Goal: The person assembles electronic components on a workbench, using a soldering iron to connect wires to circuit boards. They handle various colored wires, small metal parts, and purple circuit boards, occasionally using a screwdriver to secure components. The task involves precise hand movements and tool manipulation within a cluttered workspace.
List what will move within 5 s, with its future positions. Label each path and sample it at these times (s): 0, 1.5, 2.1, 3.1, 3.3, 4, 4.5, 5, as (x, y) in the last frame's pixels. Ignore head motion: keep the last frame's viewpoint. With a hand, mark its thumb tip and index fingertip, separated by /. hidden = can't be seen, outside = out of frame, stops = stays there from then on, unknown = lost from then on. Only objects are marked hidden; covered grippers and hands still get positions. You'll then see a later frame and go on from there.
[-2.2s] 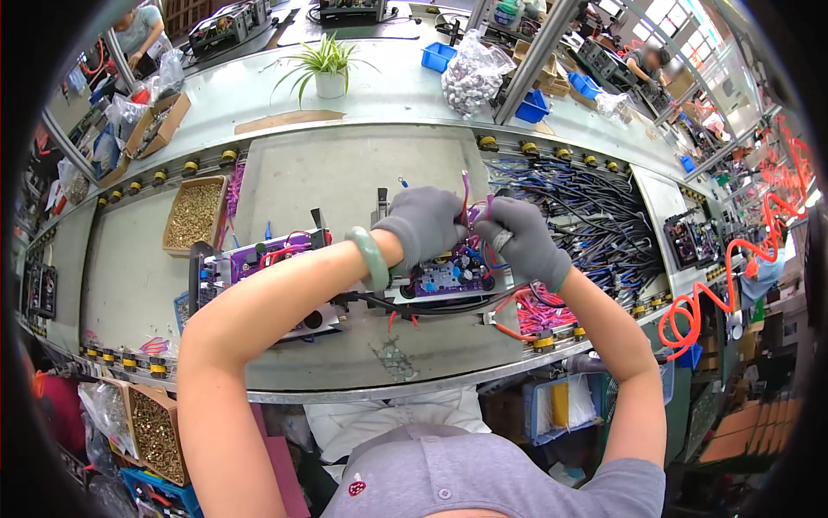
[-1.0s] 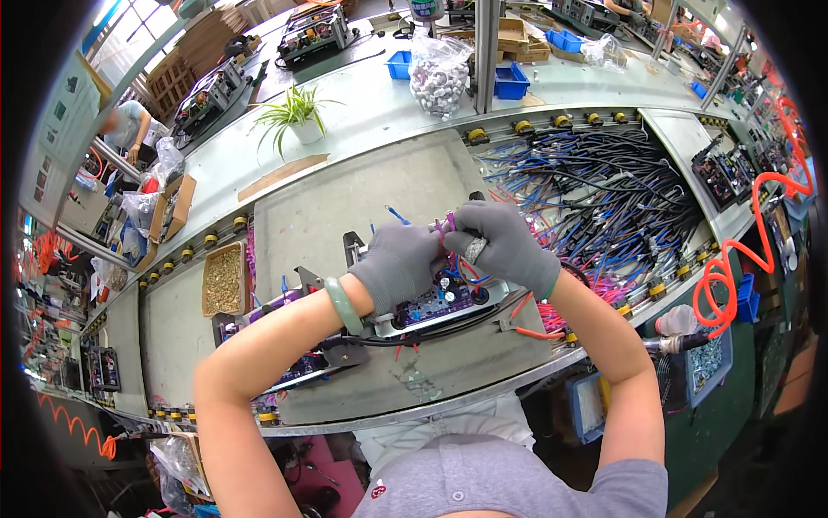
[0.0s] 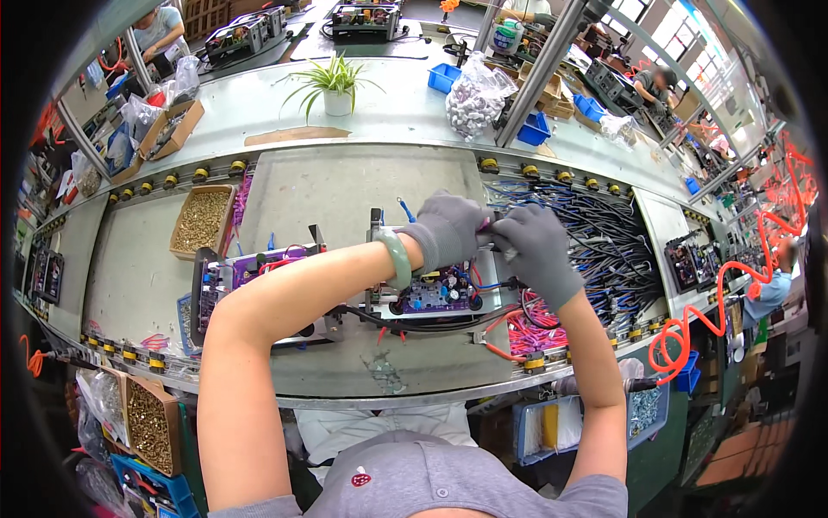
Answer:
red wire with pink sleeve: (484, 225) (495, 242) (480, 237) (495, 241) (497, 243) (476, 237) (471, 232) (470, 232)
left hand: (488, 239)/(481, 230) (474, 253)/(473, 249) (476, 247)/(469, 246) (472, 253)/(469, 250) (470, 254)/(471, 250) (465, 247)/(462, 246) (472, 239)/(465, 229) (458, 239)/(448, 239)
right hand: (498, 238)/(499, 228) (504, 256)/(502, 245) (505, 253)/(502, 237) (507, 252)/(504, 235) (505, 252)/(502, 238) (496, 248)/(495, 239) stops

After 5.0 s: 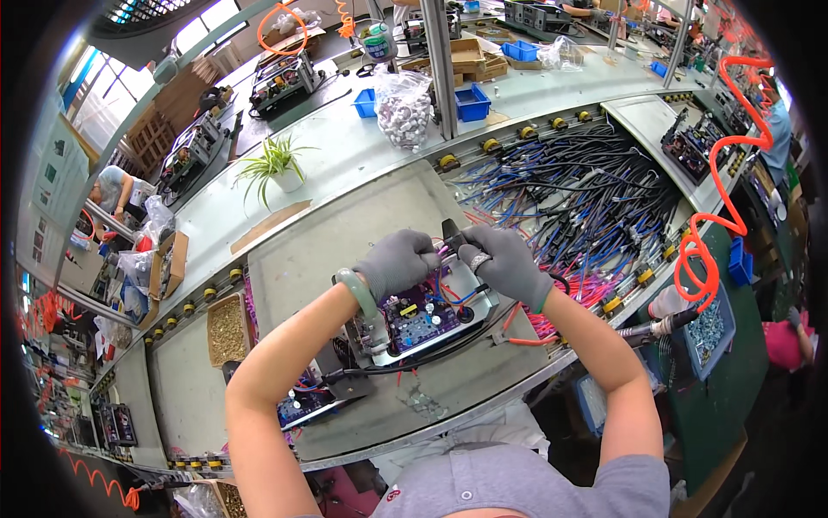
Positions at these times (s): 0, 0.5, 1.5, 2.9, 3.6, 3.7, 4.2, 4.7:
black metal chassis with purple circuit board: (417, 304) (417, 304) (417, 304) (385, 240) (409, 284) (409, 284) (414, 284) (446, 318)
black metal chassis with purple circuit board: (303, 387) (303, 387) (303, 387) (283, 312) (314, 361) (314, 360) (294, 347) (327, 400)
red wire with pink sleeve: (437, 249) (443, 252) (415, 275) hidden hidden hidden hidden hidden
thick black power cable: (420, 361) (420, 361) (420, 361) (420, 361) (400, 269) (387, 242) (385, 224) (433, 322)
left hand: (432, 259)/(426, 261) (434, 257)/(433, 256) (319, 335)/(330, 319) (252, 332)/(260, 351) (286, 397)/(297, 405) (283, 395)/(292, 399) (269, 387)/(270, 382) (340, 441)/(311, 430)
right hand: (463, 249)/(464, 244) (468, 250)/(466, 244) (520, 310)/(517, 294) (423, 206)/(434, 186) (487, 284)/(484, 266) (479, 216)/(480, 207) (455, 227)/(452, 201) (499, 250)/(489, 234)

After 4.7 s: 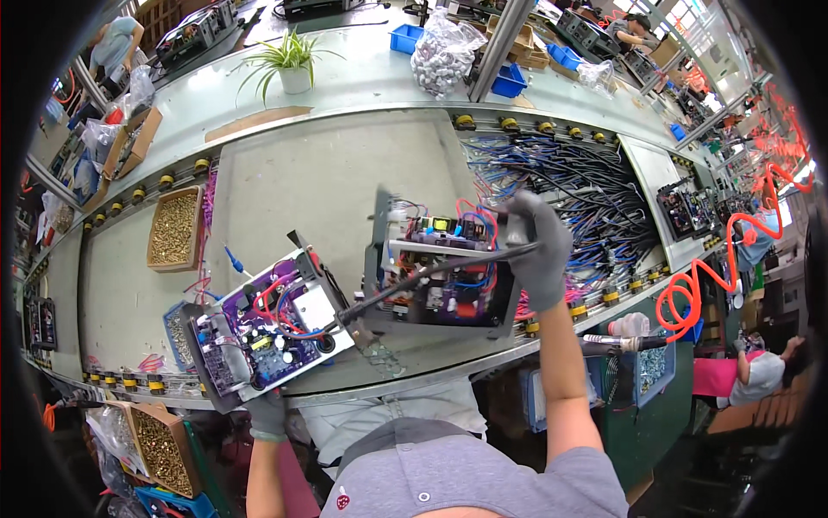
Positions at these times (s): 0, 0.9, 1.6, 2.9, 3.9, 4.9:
black metal chassis with purple circuit board: (442, 269) (473, 301) (500, 315) (434, 254) (429, 264) (407, 218)
black metal chassis with purple circuit board: (265, 330) (290, 378) (332, 429) (281, 334) (281, 334) (279, 317)
thick black power cable: (433, 269) (457, 378) (491, 369) (456, 337) (439, 355) (460, 334)
left hand: (272, 380)/(242, 362) (275, 406)/(268, 394) (285, 411)/(274, 398) (256, 325)/(251, 291) (460, 210)/(457, 203) (275, 372)/(255, 350)
right hand: (517, 219)/(517, 200) (558, 277)/(570, 257) (570, 299)/(573, 288) (513, 209)/(522, 200) (497, 246)/(501, 236) (474, 234)/(454, 205)

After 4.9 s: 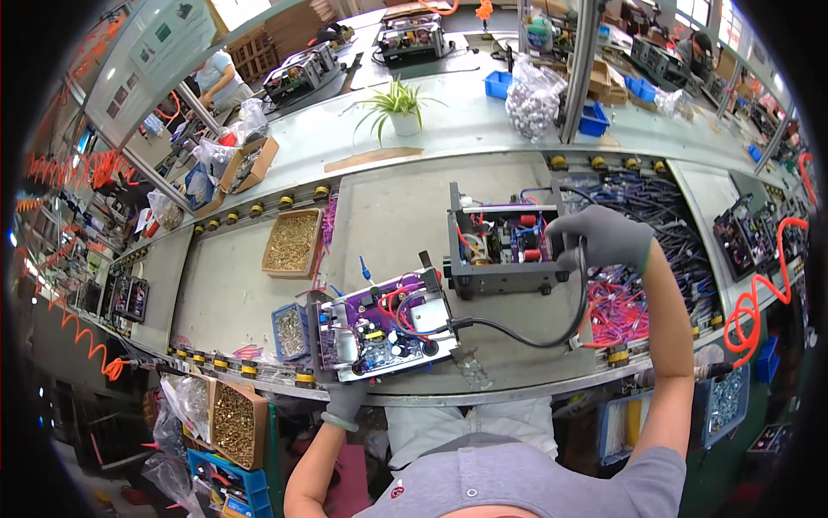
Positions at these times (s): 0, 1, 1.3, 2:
black metal chassis with purple circuit board: (507, 246) (524, 256) (512, 257) (518, 269)
black metal chassis with purple circuit board: (384, 329) (391, 295) (377, 304) (377, 304)
thick black power cable: (543, 344) (405, 219) stops
left hand: (370, 377)/(356, 354) (358, 314)/(357, 318) (303, 366)/(285, 355) (243, 405)/(240, 399)
right hand: (562, 260)/(546, 235) (502, 275)/(495, 248) (505, 265)/(504, 232) (670, 322)/(695, 292)

